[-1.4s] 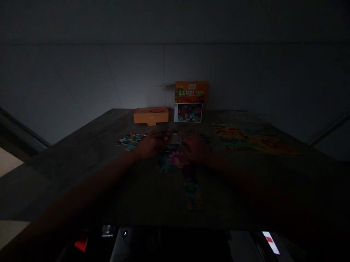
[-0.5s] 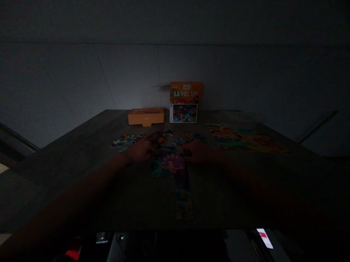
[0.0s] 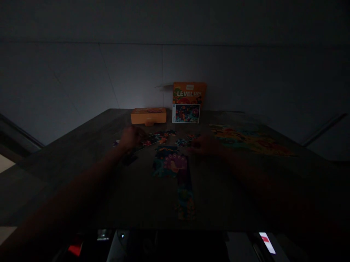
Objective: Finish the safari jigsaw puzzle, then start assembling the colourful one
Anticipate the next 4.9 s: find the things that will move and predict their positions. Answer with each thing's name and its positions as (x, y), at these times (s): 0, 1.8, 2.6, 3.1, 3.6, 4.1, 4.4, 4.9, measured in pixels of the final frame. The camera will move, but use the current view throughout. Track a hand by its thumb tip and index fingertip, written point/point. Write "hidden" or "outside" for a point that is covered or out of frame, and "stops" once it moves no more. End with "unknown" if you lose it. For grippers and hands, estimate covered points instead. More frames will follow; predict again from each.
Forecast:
dark purple puzzle piece: hidden (210, 136) (207, 135) (209, 128) (197, 138) hidden hidden hidden
red and white patterned puzzle piece: hidden hidden hidden hidden hidden (150, 142) (147, 137) (142, 135)
right hand: (187, 150)/(195, 149) (203, 142)/(207, 139) (203, 141)/(204, 134) (207, 131)/(207, 127) (197, 141)/(196, 137) stops

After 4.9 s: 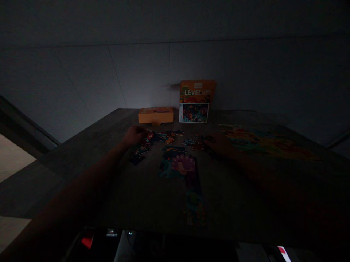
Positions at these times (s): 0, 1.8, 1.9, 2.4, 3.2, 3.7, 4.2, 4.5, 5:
white and teal puzzle piece: hidden (156, 143) (156, 143) (156, 143) (157, 135) (138, 135) hidden hidden hidden

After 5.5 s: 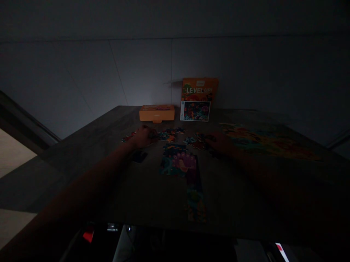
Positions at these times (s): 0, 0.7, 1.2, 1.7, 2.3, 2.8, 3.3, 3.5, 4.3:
orange, pink and teal puzzle piece: hidden hidden hidden hidden hidden (158, 136) (159, 132) (179, 137) (180, 144)
left hand: (157, 141)/(157, 136) (160, 140)/(163, 131) (158, 140)/(161, 134) (164, 140)/(160, 139) (154, 135)/(153, 130) (161, 141)/(163, 133) (158, 128)/(158, 131) (172, 140)/(174, 137) (177, 152)/(172, 145)
right hand: (206, 139)/(204, 137) (205, 140)/(204, 137) (206, 140)/(204, 137) (205, 139)/(203, 137) (205, 140)/(203, 137) (205, 139)/(203, 137) (206, 137)/(204, 135) (193, 143)/(189, 139) (190, 141)/(195, 152)

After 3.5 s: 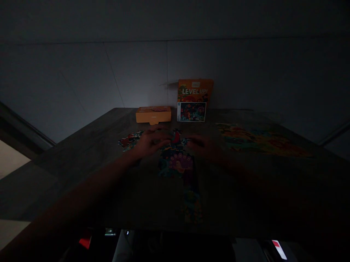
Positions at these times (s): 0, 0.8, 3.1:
left hand: (169, 141)/(171, 138) (174, 153)/(168, 147) (137, 143)/(137, 140)
right hand: (189, 143)/(185, 140) (186, 142)/(191, 152) (188, 169)/(185, 171)

